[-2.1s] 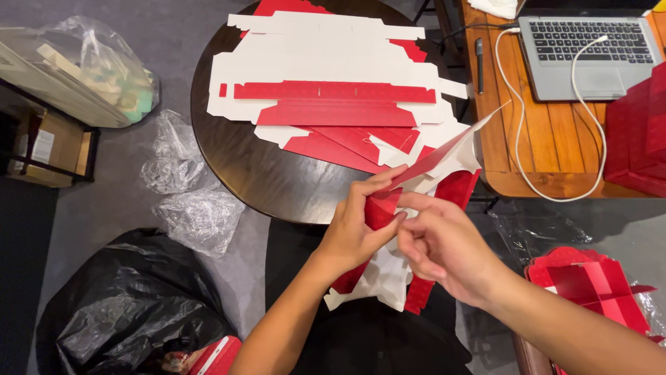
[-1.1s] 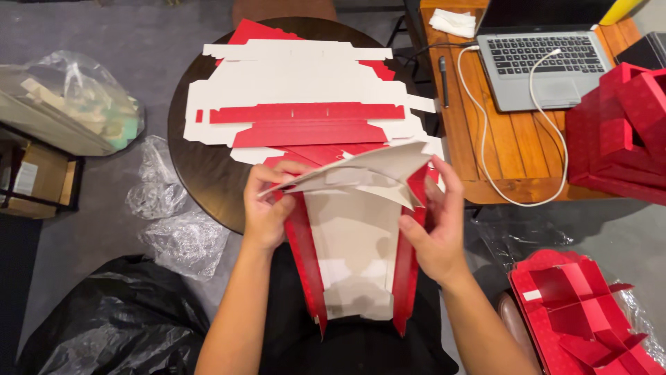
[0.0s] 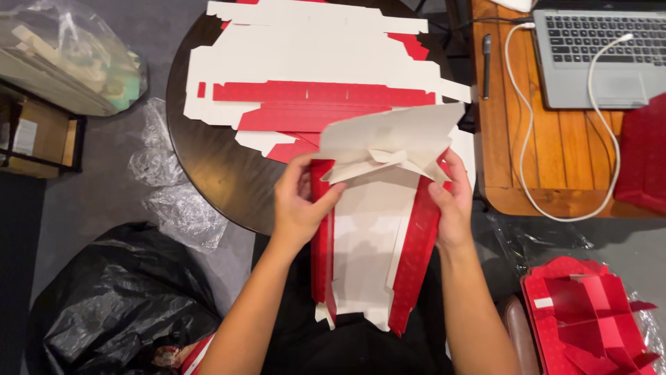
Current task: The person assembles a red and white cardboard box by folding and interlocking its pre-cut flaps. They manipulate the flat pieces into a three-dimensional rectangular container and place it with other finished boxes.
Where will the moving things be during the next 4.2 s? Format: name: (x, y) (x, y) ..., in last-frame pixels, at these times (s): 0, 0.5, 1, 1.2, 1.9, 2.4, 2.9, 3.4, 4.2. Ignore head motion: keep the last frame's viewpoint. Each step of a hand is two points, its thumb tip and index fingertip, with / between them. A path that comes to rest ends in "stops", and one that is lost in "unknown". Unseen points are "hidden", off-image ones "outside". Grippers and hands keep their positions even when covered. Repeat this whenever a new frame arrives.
red and white cardboard box: (377, 224) (371, 208) (366, 222) (368, 218) (370, 221) (369, 219) (362, 218) (362, 212) (358, 212)
left hand: (343, 186)/(323, 154) (403, 246)/(408, 225) (429, 273)/(418, 204) (419, 274)/(409, 203) (436, 236)/(435, 240) (432, 225)/(442, 234) (411, 209)/(421, 240) (427, 219)/(438, 228) (418, 218)/(423, 221)
right hand: (432, 185)/(440, 147) (421, 196)/(446, 151) (407, 222)/(429, 189) (399, 224)/(425, 191) (401, 219)/(428, 184) (411, 216)/(431, 178) (399, 221)/(422, 178) (397, 216)/(420, 176) (394, 208)/(415, 168)

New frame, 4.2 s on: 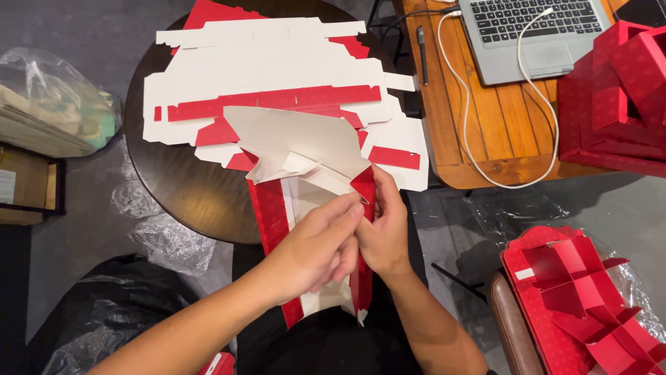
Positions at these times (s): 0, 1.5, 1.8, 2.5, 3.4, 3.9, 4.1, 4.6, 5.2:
red and white cardboard box: (308, 213) (323, 208) (323, 224) (317, 246) (315, 243) (314, 247) stops
left hand: (356, 208)/(370, 213) (260, 118)/(258, 103) (264, 130)/(265, 117) (261, 180)/(258, 143) (259, 169)/(261, 140) (258, 167)/(258, 145) (258, 167)/(260, 146) (260, 171)/(268, 152) (254, 173)/(274, 161)
right hand: (346, 204)/(361, 163) (370, 111)/(378, 103) (348, 127)/(354, 119) (343, 174)/(338, 148) (344, 167)/(331, 137) (344, 162)/(335, 144) (340, 163)/(333, 146) (342, 163)/(335, 143) (346, 164)/(326, 159)

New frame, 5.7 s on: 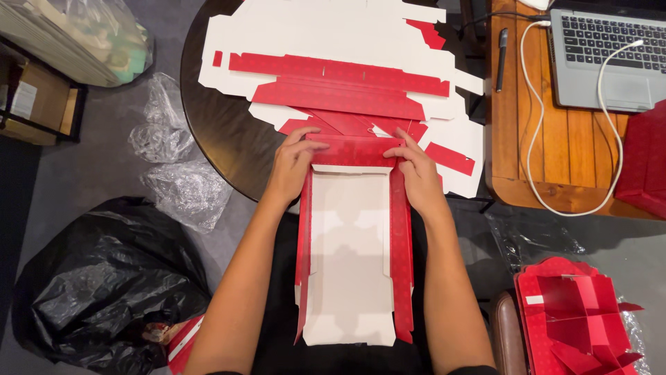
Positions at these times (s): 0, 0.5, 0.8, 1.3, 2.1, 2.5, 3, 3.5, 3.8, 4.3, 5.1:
red and white cardboard box: (352, 235) (354, 237) (353, 237) (353, 238) (353, 237) (353, 236) (354, 238) (353, 240) (353, 239) (379, 205) (425, 318)
left hand: (315, 144)/(334, 136) (341, 152)/(340, 136) (341, 147)/(335, 139) (339, 141)/(340, 137) (362, 147)/(355, 132) (340, 134)/(343, 134) (327, 136)/(330, 135) (315, 145)/(309, 134) (315, 161)/(305, 123) (308, 180)/(286, 146) (381, 336)/(400, 305)
right hand: (399, 159)/(379, 150) (377, 154)/(395, 119) (371, 164)/(378, 134) (369, 154)/(374, 140) (362, 151)/(370, 137) (374, 147)/(372, 137) (393, 139)/(383, 135) (382, 151)/(394, 142) (384, 150)/(392, 139) (434, 135)/(430, 111) (392, 351)/(398, 264)

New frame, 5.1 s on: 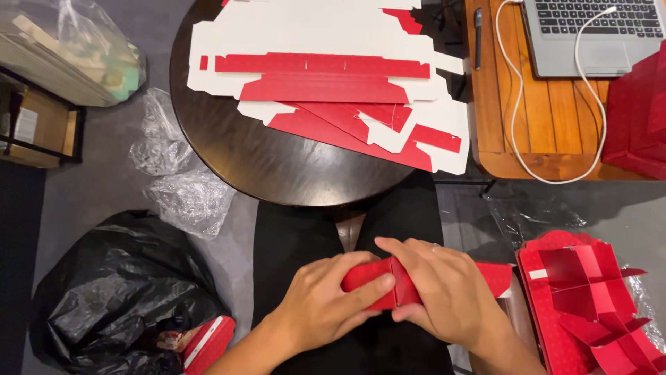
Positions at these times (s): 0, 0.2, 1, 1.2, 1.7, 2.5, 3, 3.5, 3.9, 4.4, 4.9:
red and white cardboard box: (416, 286) (411, 275) (407, 262) (397, 227) (389, 182) (380, 187) stops
left hand: (377, 310)/(390, 276) (368, 285)/(376, 247) (368, 285)/(369, 247) (341, 229)/(347, 191) (293, 165)/(287, 130) (293, 163)/(295, 135) (292, 160)/(294, 136) (290, 161)/(292, 136) (290, 161)/(296, 136) (298, 159)/(296, 135) (296, 169)/(296, 137)
right hand: (386, 320)/(386, 238) (369, 287)/(374, 220) (350, 303)/(353, 218) (332, 221)/(333, 160) (358, 198)/(355, 181) (322, 160)/(325, 161) (371, 171)/(356, 163) (412, 153)/(386, 152) (364, 159)/(356, 156) (309, 162)/(312, 159) (308, 163)/(311, 159)

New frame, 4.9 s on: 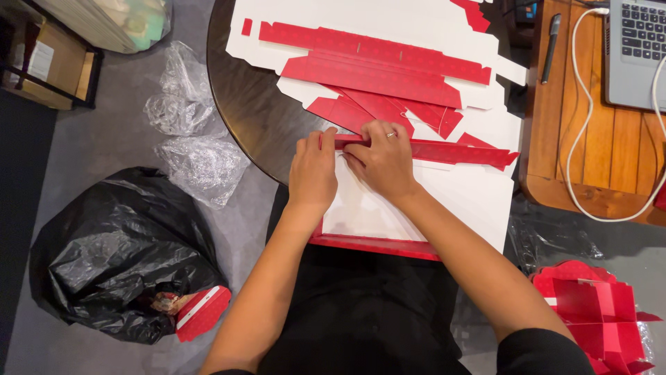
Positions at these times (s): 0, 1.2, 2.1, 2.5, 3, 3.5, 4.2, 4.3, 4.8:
red and white cardboard box: (414, 198) (410, 198) (406, 199) (406, 199) (404, 201) (428, 215) (454, 231) (456, 230) (468, 230)
left hand: (328, 158)/(335, 124) (323, 153)/(334, 120) (326, 155)/(330, 124) (323, 149)/(327, 119) (311, 217)/(301, 175) (330, 231)/(332, 195) (340, 227)/(339, 201) (341, 227)/(340, 200) (346, 215)/(345, 194)
right hand: (342, 154)/(347, 151) (335, 147)/(338, 147) (331, 145)/(337, 145) (328, 153)/(333, 152) (363, 221)/(359, 207) (350, 251)/(353, 233) (353, 252)/(355, 231) stops

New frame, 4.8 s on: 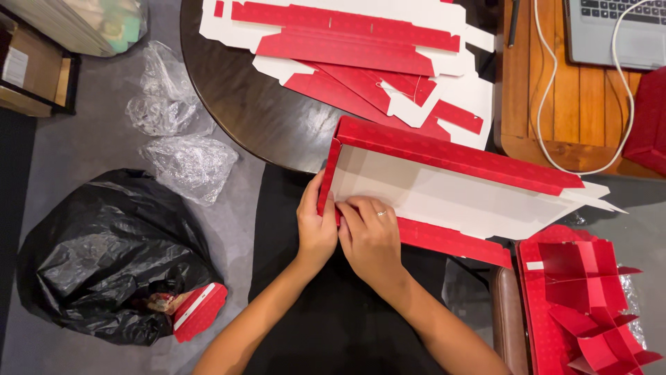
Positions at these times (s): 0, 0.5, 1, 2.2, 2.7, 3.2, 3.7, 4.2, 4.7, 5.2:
red and white cardboard box: (447, 191) (442, 182) (419, 146) (397, 113) (399, 117) (411, 128) (423, 144) (432, 163) (375, 152) (365, 165)
left hand: (330, 189)/(328, 169) (336, 194)/(329, 170) (334, 198)/(327, 168) (311, 198)/(307, 170) (314, 207)/(301, 175) (313, 214)/(305, 180) (372, 247)/(342, 203) (358, 280)/(358, 221) (330, 247)/(319, 208) (321, 203)/(301, 162)
right hand: (343, 221)/(341, 202) (358, 227)/(353, 205) (361, 224)/(351, 212) unknown

